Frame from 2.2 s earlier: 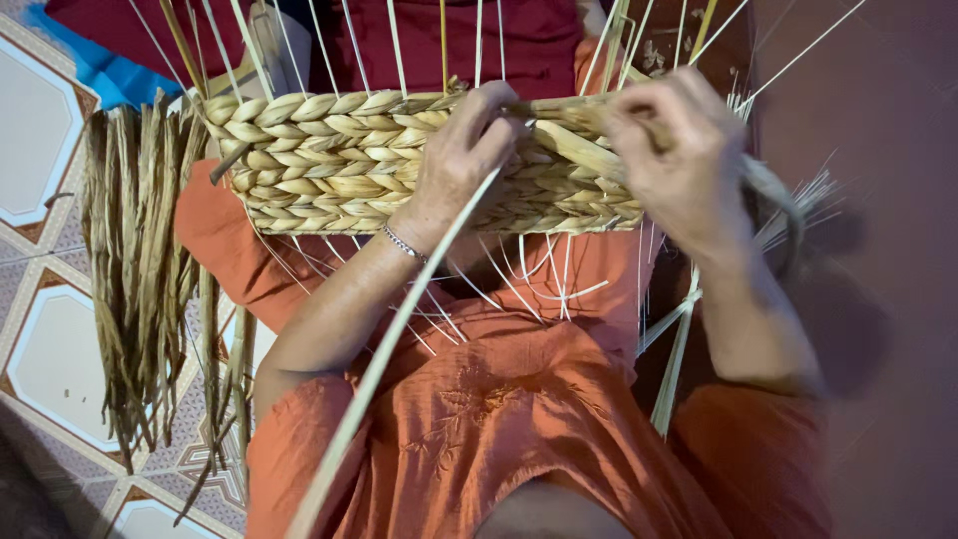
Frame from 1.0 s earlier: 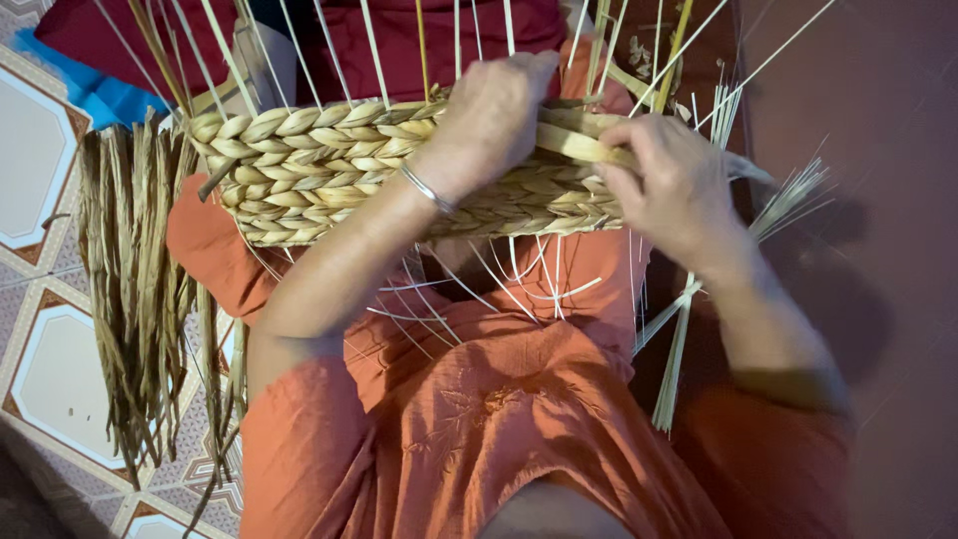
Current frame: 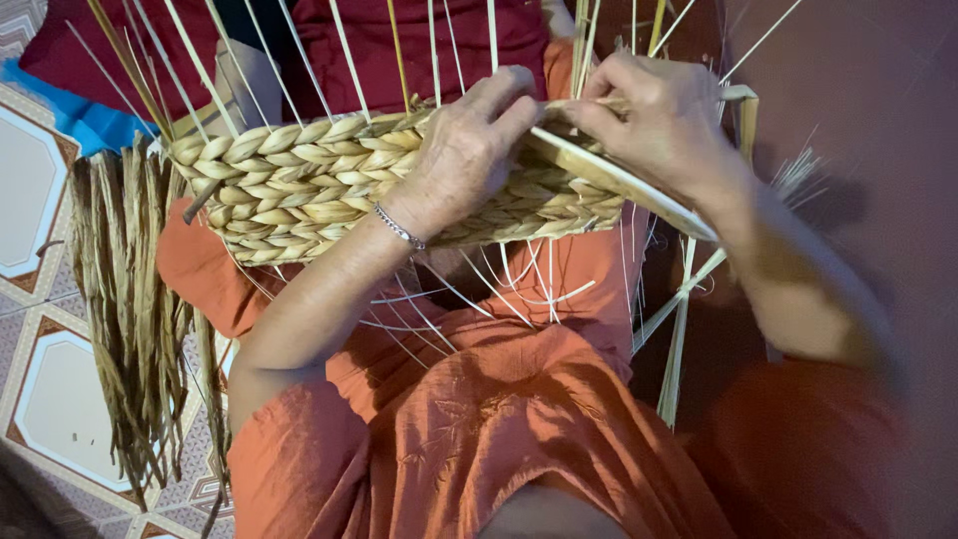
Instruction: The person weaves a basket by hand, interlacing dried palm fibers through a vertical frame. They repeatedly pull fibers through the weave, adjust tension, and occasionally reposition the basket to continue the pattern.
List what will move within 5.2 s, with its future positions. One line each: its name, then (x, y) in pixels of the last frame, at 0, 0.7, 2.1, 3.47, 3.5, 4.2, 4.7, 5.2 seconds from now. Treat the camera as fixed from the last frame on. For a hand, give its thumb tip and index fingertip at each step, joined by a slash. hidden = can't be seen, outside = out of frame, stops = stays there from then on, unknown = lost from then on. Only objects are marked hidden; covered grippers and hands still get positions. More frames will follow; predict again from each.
dried palm fiber strand: (614, 180) (597, 170) (672, 109) (639, 135) (637, 136) (654, 187) (714, 212) (801, 112)
dried palm fiber strand: (733, 102) (605, 124) (642, 148) (913, 119) (902, 124) (658, 93) (657, 119) (647, 122)
left hand: (524, 123)/(526, 112) (544, 91)/(540, 32) (566, 110)/(560, 91) (590, 151)/(597, 112) (597, 153)/(591, 117) (563, 149)/(566, 136) (576, 74)/(578, 43) (599, 118)/(604, 90)
right hand: (569, 109)/(596, 93) (627, 162)/(657, 145) (630, 113)/(648, 93) (660, 74)/(668, 68) (658, 83)/(669, 76) (610, 103)/(643, 99) (618, 161)/(640, 129) (651, 103)/(651, 100)

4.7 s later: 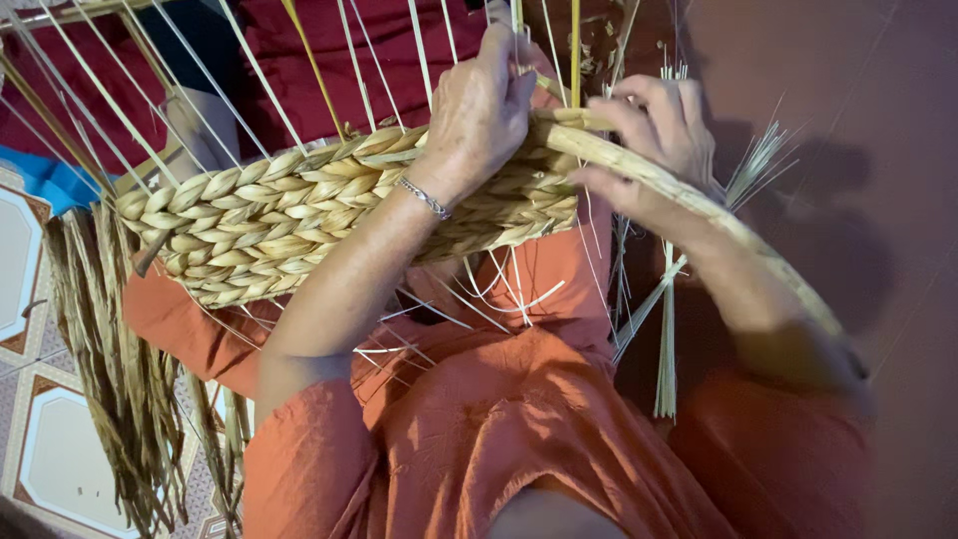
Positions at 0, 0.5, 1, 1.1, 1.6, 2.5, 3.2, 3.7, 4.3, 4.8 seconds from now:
woven basket on frame: (352, 202) (355, 200) (354, 201) (355, 205) (354, 213) (383, 200) (364, 206) (362, 203) (367, 206) (364, 189)
dried palm fiber strand: (681, 195) (751, 83) (568, 52) (552, 37) (550, 54) (545, 80) (545, 80) (612, 95) (687, 71) (638, 41)
dried palm fiber strand: (584, 118) (586, 118) (588, 119) (588, 127) (598, 129) (622, 136) (573, 148) stops
left hand: (523, 75)/(517, 45) (544, 119)/(541, 91) (536, 104)/(524, 53) (536, 93)/(525, 57) (593, 105)/(527, 118) (419, 185)/(421, 179) (210, 213)/(217, 208) (230, 212)/(234, 209) (294, 185)/(287, 167) (311, 166)/(298, 159)
right hand: (574, 156)/(592, 121) (599, 94)/(600, 90) (593, 94)/(592, 70) (583, 101)/(575, 85) (552, 107)/(549, 92) (619, 144)/(649, 157) (595, 128)/(587, 124) (652, 105)/(626, 96) (658, 75)/(676, 70) (650, 18)/(666, 9)

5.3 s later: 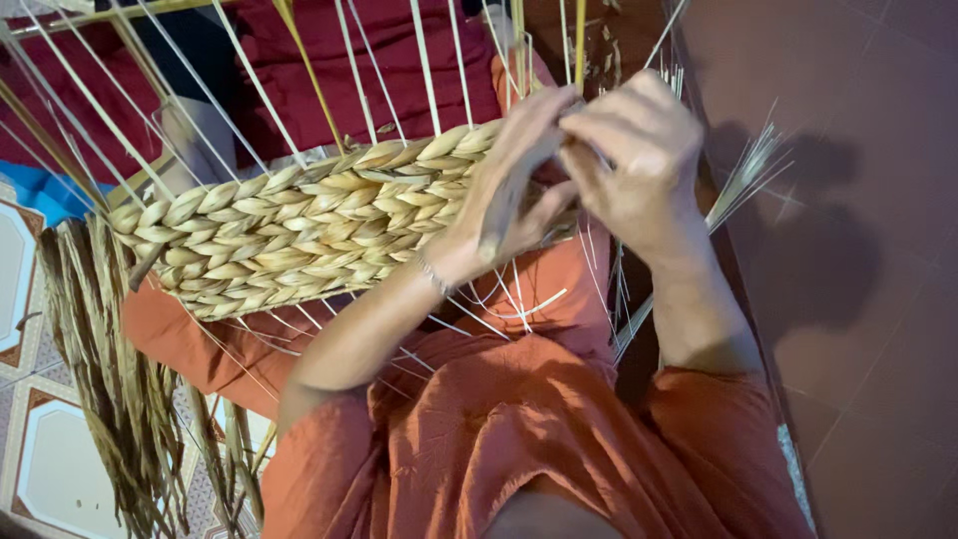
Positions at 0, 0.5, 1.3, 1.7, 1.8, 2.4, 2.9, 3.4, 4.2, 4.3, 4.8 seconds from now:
woven basket on frame: (352, 213) (352, 213) (352, 213) (352, 213) (352, 213) (353, 195) (370, 194) (375, 191) (366, 198) (367, 198) (347, 212)
dried palm fiber strand: (583, 49) (483, 61) (511, 106) (591, 235) (592, 239) (573, 237) (573, 237) (573, 237) (573, 237) (573, 237) hidden
dried palm fiber strand: (597, 150) (595, 149) (625, 54) (641, 20) (617, 13) (583, 88) hidden hidden (562, 149) (560, 152) (581, 220)
left hand: (568, 157)/(570, 102) (514, 103)/(524, 155) (540, 147)/(523, 174) (572, 199)/(554, 190) (575, 210)/(557, 196) (537, 166)/(569, 126) (526, 90)/(532, 86) (544, 81)/(561, 66) (507, 223)/(501, 223) (518, 241)/(507, 240) (597, 306)/(589, 285)
right hand: (569, 126)/(573, 111) (602, 187)/(594, 191) (596, 64)/(596, 66) (593, 56)/(597, 53) (584, 57)/(586, 50) (582, 89)/(592, 80) (618, 90)/(577, 83) (605, 100)/(572, 112) (564, 57)/(577, 86) (562, 52)/(575, 77) (583, 52)/(585, 46)

